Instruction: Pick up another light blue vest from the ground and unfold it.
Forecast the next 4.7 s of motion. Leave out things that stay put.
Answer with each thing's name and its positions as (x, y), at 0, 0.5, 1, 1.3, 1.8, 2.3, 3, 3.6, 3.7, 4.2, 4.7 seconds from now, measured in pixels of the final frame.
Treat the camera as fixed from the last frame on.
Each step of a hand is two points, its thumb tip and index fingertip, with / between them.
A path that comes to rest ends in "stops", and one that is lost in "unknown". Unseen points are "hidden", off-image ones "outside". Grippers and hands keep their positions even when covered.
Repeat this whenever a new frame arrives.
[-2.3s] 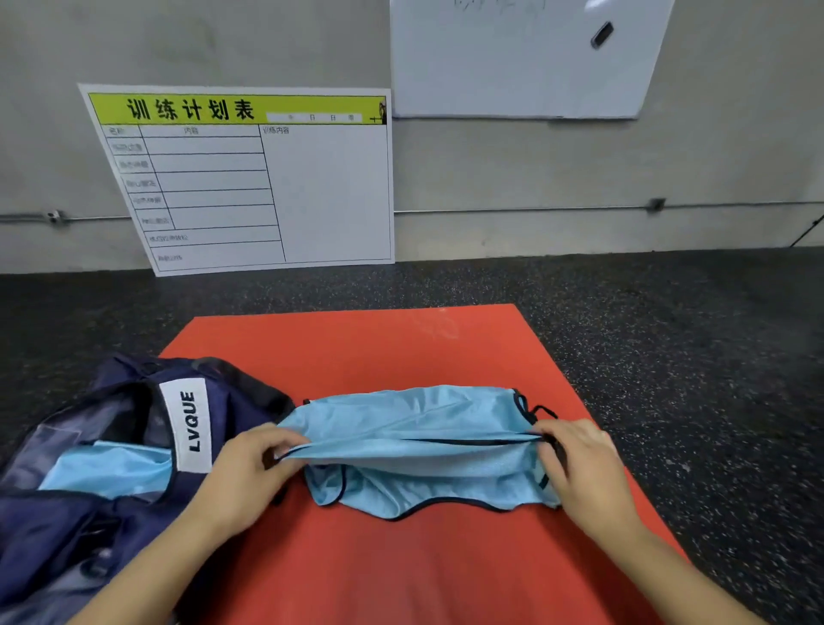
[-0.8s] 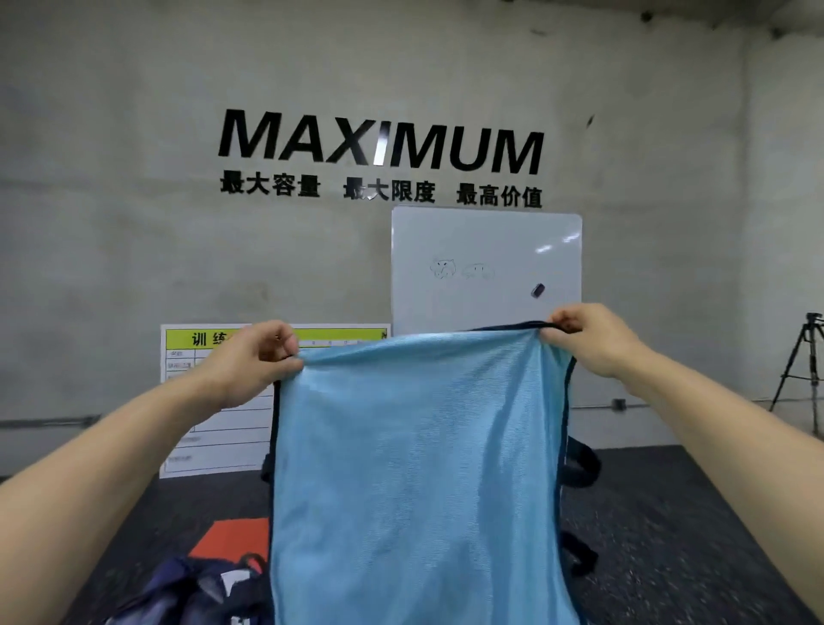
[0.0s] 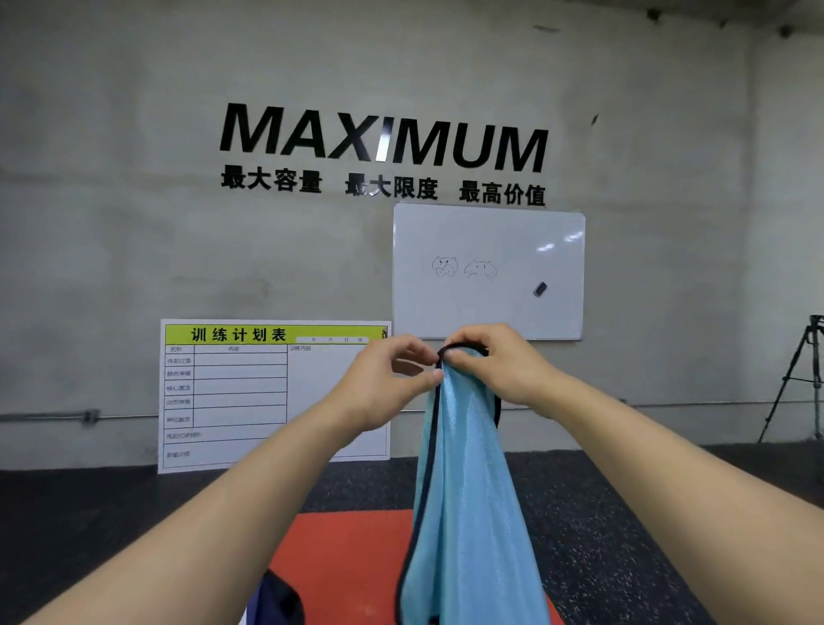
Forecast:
light blue vest with black trim: (470, 509) (456, 510) (458, 513) (451, 513) (454, 511) (474, 503) (460, 523) (419, 498) (398, 462) (420, 464) (420, 518)
left hand: (442, 373)/(435, 364) (458, 380)/(444, 375) (428, 399)/(431, 381) (425, 407)/(431, 408) (433, 436)/(434, 451) (396, 489)/(398, 495) (358, 489)/(366, 494) (296, 369)/(295, 369) (296, 329)/(296, 329) (285, 319)/(287, 318) (325, 418)/(330, 425)
right hand: (447, 352)/(439, 356) (451, 353)/(446, 356) (449, 366)/(447, 371) (459, 361)/(456, 366) (469, 351)/(467, 357) (508, 335)/(503, 339) (527, 349)/(523, 352) (533, 363)/(533, 365) (540, 328)/(537, 330) (546, 314)/(545, 314) (506, 421)/(505, 417)

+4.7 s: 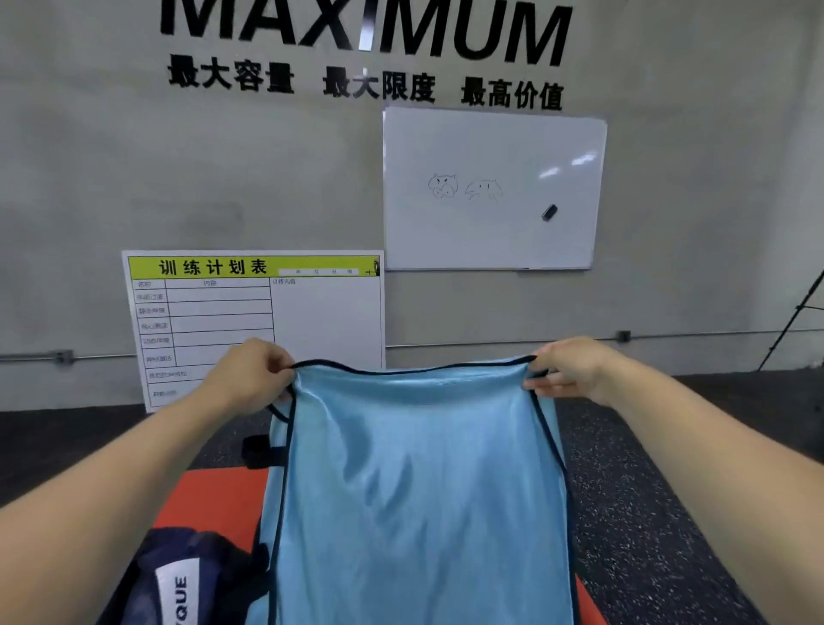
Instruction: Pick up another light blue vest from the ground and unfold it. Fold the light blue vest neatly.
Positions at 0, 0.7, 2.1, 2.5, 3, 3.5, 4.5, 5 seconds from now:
light blue vest with black trim: (418, 503) (408, 399) outside outside outside outside outside (412, 607)
left hand: (286, 374)/(292, 383) (310, 345)/(318, 346) outside outside outside outside (330, 527)/(321, 505) (335, 494)/(336, 481)
right hand: (532, 372)/(530, 367) (512, 357)/(510, 350) outside outside outside outside (464, 522)/(464, 506) (479, 478)/(475, 462)

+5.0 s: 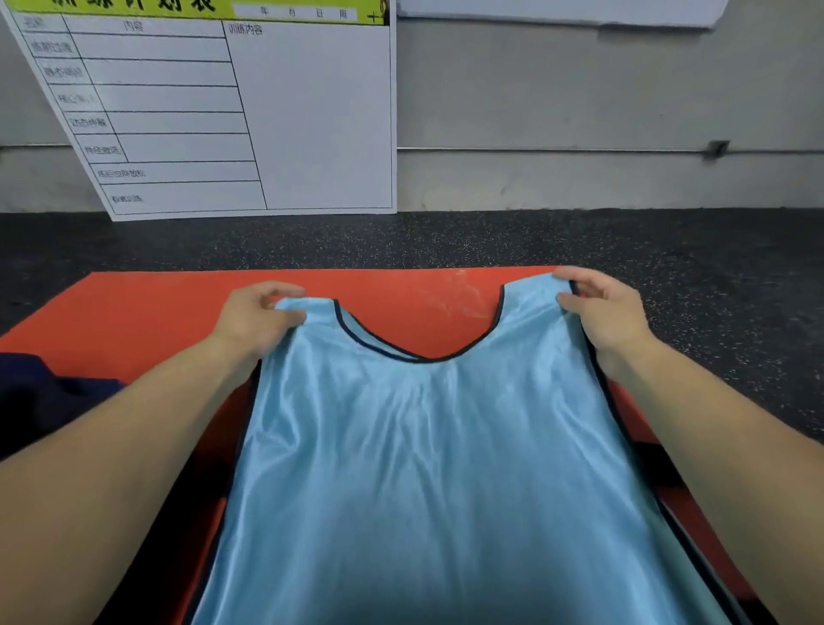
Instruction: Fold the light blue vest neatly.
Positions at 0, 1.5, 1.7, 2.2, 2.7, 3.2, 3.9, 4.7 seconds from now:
light blue vest with black trim: (431, 483) (447, 536) (451, 542) (470, 621) outside outside outside outside
left hand: (304, 314)/(304, 293) (428, 542)/(404, 494) outside/(387, 552) outside outside outside outside outside
right hand: (559, 301)/(554, 275) (452, 488)/(458, 447) (561, 554)/(554, 466) outside/(636, 595) outside outside outside outside

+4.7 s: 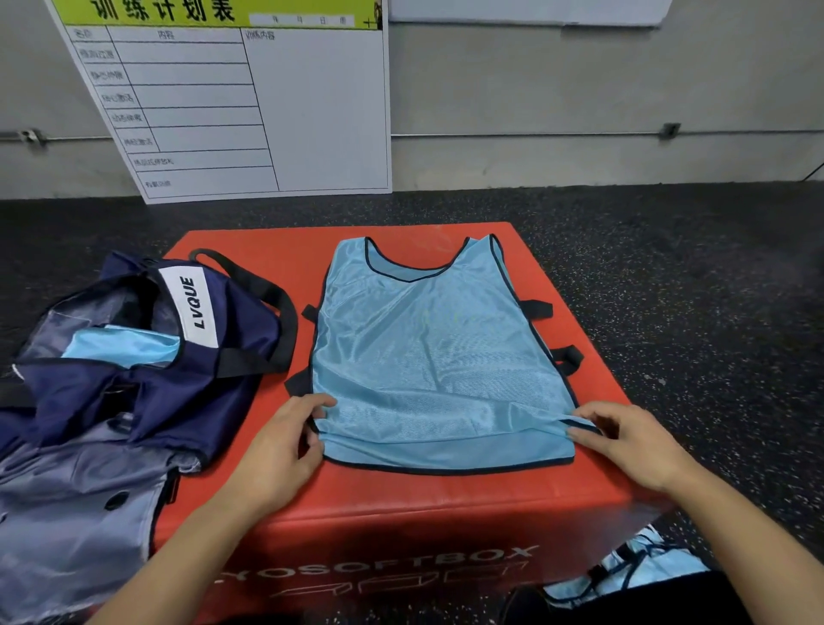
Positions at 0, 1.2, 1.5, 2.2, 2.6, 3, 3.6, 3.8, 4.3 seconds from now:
light blue vest with black trim: (431, 361) (423, 363) (425, 364) (425, 372) (423, 368) (417, 364) stops
left hand: (317, 445)/(337, 403) (297, 450)/(303, 435) (304, 434)/(299, 440) (321, 430)/(319, 403) (350, 432)/(343, 393) (385, 411)/(381, 381) (392, 422)/(383, 393) (352, 415)/(337, 382) (354, 417)/(340, 379)
right hand: (569, 436)/(566, 431) (574, 429)/(569, 418) (588, 449)/(586, 440) (526, 432)/(516, 400) (512, 423)/(500, 389) (424, 405)/(426, 369) (418, 395)/(428, 367) (457, 390)/(466, 360) (462, 396)/(466, 363)

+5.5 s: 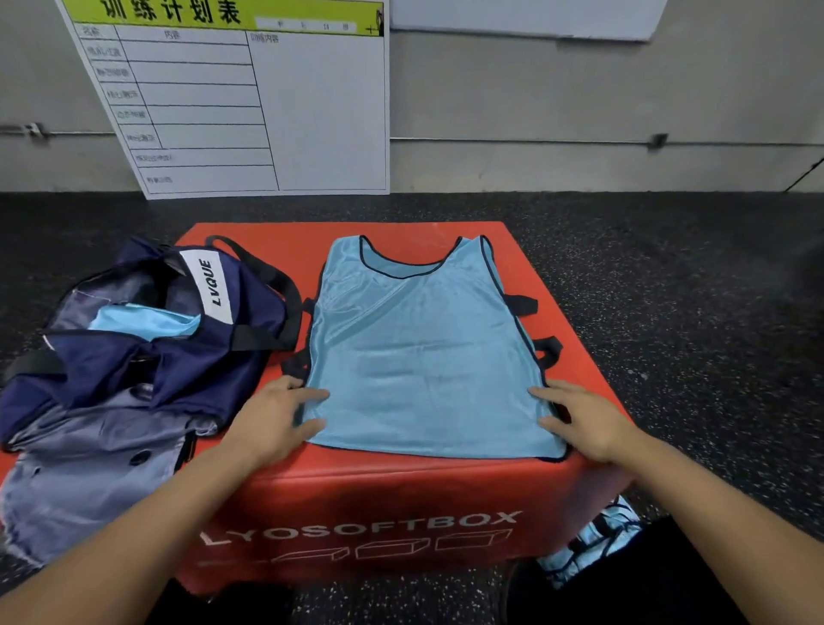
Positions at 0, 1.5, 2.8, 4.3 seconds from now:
light blue vest with black trim: (418, 350) (419, 349) (410, 348) (407, 336)
left hand: (322, 426)/(325, 395) (316, 423)/(337, 364) (293, 382)/(307, 366) (307, 432)/(315, 418)
right hand: (540, 421)/(532, 388) (536, 429)/(515, 392) (535, 374)/(527, 368) (544, 377)/(532, 368)

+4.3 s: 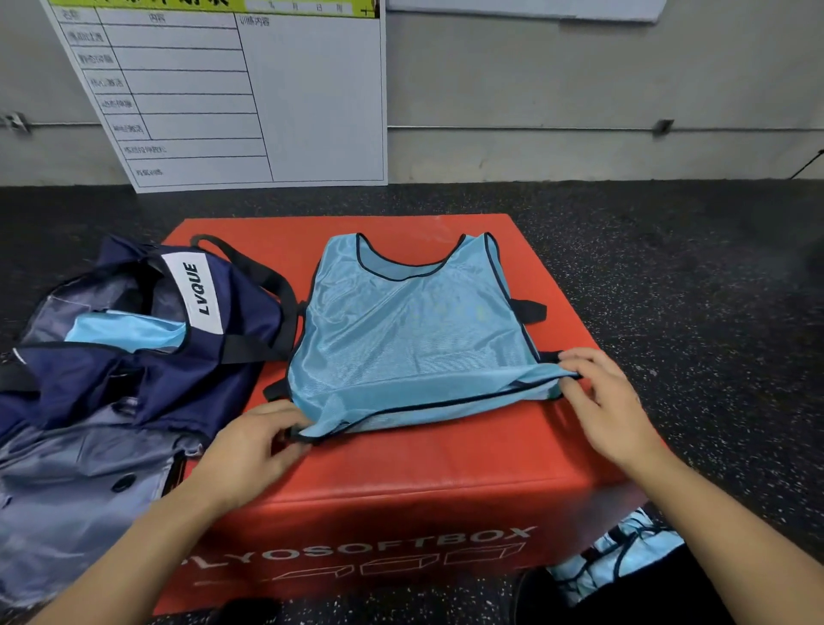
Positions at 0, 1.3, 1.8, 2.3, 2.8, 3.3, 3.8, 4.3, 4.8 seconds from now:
light blue vest with black trim: (415, 341) (415, 349) (418, 349) (427, 363) (428, 423) (436, 380) (427, 364) (420, 356) (415, 359)
left hand: (308, 449)/(317, 432) (300, 392)/(330, 388) (309, 384)/(323, 355) (309, 424)/(328, 379) (264, 500)/(313, 442) (266, 383)/(317, 333) (305, 336)/(329, 302) (383, 343)/(388, 307) (340, 329)/(318, 311)
right hand: (564, 383)/(551, 374) (549, 380)/(529, 373) (537, 397)/(519, 351) (564, 428)/(528, 379) (608, 492)/(556, 433) (593, 391)/(549, 332) (530, 338)/(508, 299) (448, 309)/(445, 280) (485, 319)/(500, 298)

